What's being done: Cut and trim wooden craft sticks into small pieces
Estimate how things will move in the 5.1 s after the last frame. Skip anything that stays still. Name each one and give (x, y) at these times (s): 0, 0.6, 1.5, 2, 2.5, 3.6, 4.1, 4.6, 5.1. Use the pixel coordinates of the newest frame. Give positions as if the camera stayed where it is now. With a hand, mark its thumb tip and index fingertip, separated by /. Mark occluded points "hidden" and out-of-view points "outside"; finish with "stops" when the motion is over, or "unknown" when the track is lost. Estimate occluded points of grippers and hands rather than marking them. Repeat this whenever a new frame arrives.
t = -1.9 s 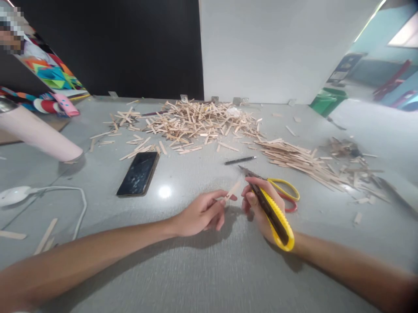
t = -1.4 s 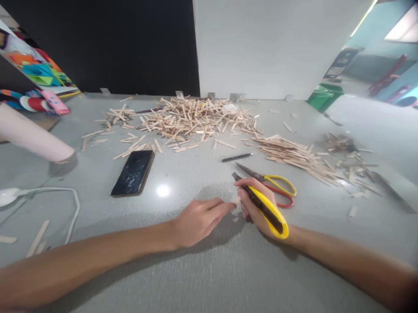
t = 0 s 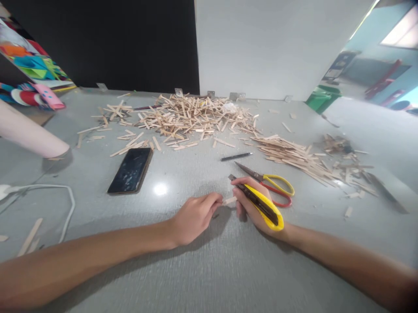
yellow utility knife: (260, 204) (264, 204) (261, 215) (263, 215) (262, 229) (257, 233) (260, 234) (265, 230) (260, 230)
wooden craft stick: (228, 201) (220, 187) (216, 191) (222, 188) (215, 193) (218, 187) stops
left hand: (218, 203)/(221, 207) (224, 194)/(221, 198) (227, 201)/(225, 211) (222, 198)/(213, 177) (222, 194)/(216, 182) (225, 199)/(223, 192) (224, 199)/(222, 195) (223, 196)/(222, 190) (223, 198)/(223, 190)
right hand: (235, 189)/(233, 186) (236, 186)/(238, 182) (226, 207)/(230, 217) (230, 204)/(233, 212) (236, 207)/(234, 197) (233, 210)/(229, 206) stops

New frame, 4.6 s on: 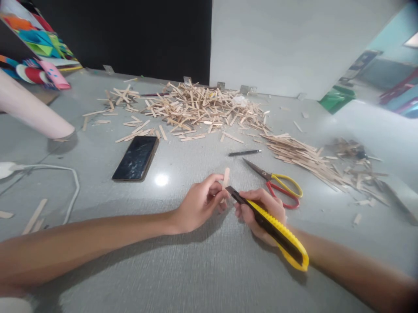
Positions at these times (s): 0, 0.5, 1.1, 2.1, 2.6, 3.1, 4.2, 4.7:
yellow utility knife: (274, 231) (269, 231) (265, 236) (269, 228) (247, 222) (233, 227) stops
red and yellow scissors: (272, 179) (272, 179) (272, 179) (272, 179) (272, 179) (271, 178) (265, 242) (262, 243)
wooden craft stick: (225, 181) (226, 182) (227, 183) (225, 178) (223, 173) (237, 165) (206, 182) (206, 189)
left hand: (231, 192)/(229, 186) (230, 194)/(230, 186) (223, 198)/(228, 187) (226, 190)/(227, 182) (225, 186)/(225, 183) (222, 163)/(224, 167) (205, 158)/(191, 182) (204, 166)/(191, 193)
right hand: (240, 208)/(241, 200) (239, 207)/(238, 200) (239, 212)/(237, 205) (238, 211)/(240, 204) (242, 200)/(227, 190) (291, 193)/(278, 195) (275, 258)/(267, 272) (265, 255)/(273, 265)

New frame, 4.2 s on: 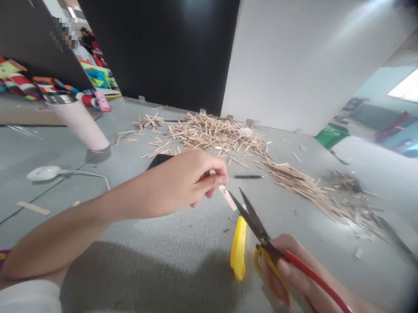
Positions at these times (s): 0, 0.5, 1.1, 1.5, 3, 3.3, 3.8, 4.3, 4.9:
red and yellow scissors: (269, 248) (267, 251) (273, 249) (274, 246) hidden (268, 256) (263, 257) (260, 258) (259, 264)
wooden craft stick: (227, 197) (226, 202) (229, 193) (230, 196) (217, 211) (214, 214) (209, 217) (201, 223) (198, 227)
left hand: (226, 179)/(216, 196) (225, 185)/(215, 203) (233, 182)/(230, 191) (232, 179)/(222, 195) (229, 189)/(231, 200) (229, 191)/(230, 202) (225, 196)/(228, 208) (221, 206)/(225, 214) (217, 213)/(221, 221)
right hand: (277, 263)/(271, 285) (269, 262)/(276, 282) (264, 254)/(283, 284) (262, 250)/(293, 299) unknown

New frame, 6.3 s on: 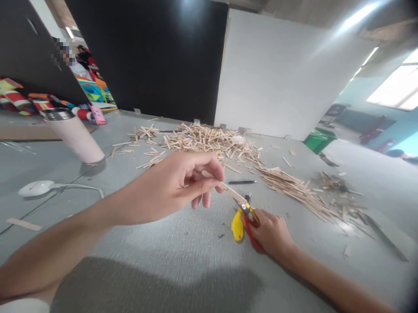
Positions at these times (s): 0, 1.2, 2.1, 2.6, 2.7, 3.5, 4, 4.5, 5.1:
red and yellow scissors: (248, 213) (246, 211) (246, 211) (246, 210) (246, 211) (245, 211) (245, 211) (246, 211) (263, 240)
wooden craft stick: (227, 189) (235, 181) (209, 152) (206, 181) (206, 181) (206, 181) hidden hidden hidden
wooden craft stick: (198, 167) (198, 167) (198, 167) (198, 167) (201, 167) (212, 171) (236, 179) hidden hidden
left hand: (220, 180)/(220, 187) (220, 175)/(223, 188) (200, 152)/(195, 160) (201, 179)/(202, 173) (201, 178)/(202, 172) (203, 186)/(203, 180) (230, 188)/(228, 170) (241, 207)/(239, 196) (212, 173)/(208, 183)
right hand: (250, 219)/(253, 226) (250, 217)/(253, 224) (250, 217)/(253, 224) (249, 217)/(253, 224) (249, 216)/(253, 224) (249, 215)/(253, 223) (248, 216)/(253, 224) (249, 217)/(253, 225) (259, 255)/(263, 263)

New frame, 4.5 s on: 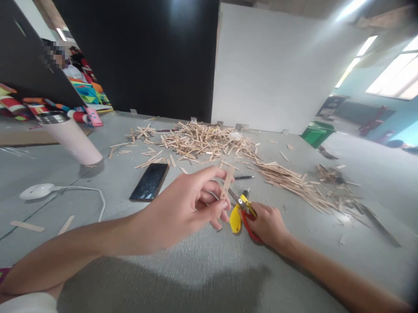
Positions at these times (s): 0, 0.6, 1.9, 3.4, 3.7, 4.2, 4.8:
red and yellow scissors: (244, 205) (258, 231) (248, 246) (249, 247) (250, 243) (248, 245) (264, 243)
wooden craft stick: (227, 184) (197, 178) (183, 203) (186, 206) (185, 204) (185, 203) hidden
left hand: (233, 200)/(232, 190) (206, 168)/(202, 179) (215, 189)/(199, 208) (214, 188)/(200, 206) (214, 187)/(198, 205) (213, 186)/(199, 204) (219, 184)/(215, 190)
right hand: (246, 211)/(251, 219) (253, 245)/(259, 253) (240, 263)/(269, 278) (236, 267)/(267, 276) (249, 257)/(252, 261) (250, 264)/(254, 266) (263, 259)/(262, 260)

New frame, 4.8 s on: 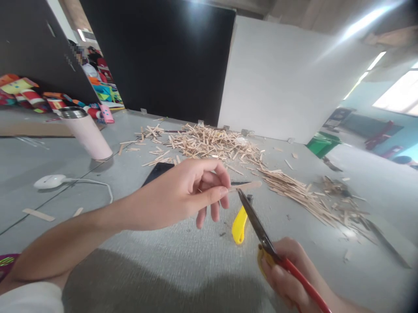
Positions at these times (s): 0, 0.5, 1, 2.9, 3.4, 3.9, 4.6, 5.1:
red and yellow scissors: (271, 250) (273, 250) (272, 248) hidden hidden (271, 263) (270, 258) (265, 249)
wooden craft stick: (243, 187) (243, 185) (252, 185) (233, 190) (232, 190) (231, 189) (228, 190) (227, 188)
left hand: (232, 188)/(227, 194) (231, 191)/(224, 193) (238, 192)/(227, 199) (243, 212)/(236, 205) (239, 213)/(235, 205) (238, 213)/(235, 204) (228, 215)/(229, 209) (228, 207)/(227, 203)
right hand: (270, 267)/(267, 268) (270, 261)/(277, 280) (270, 263)/(265, 257) unknown

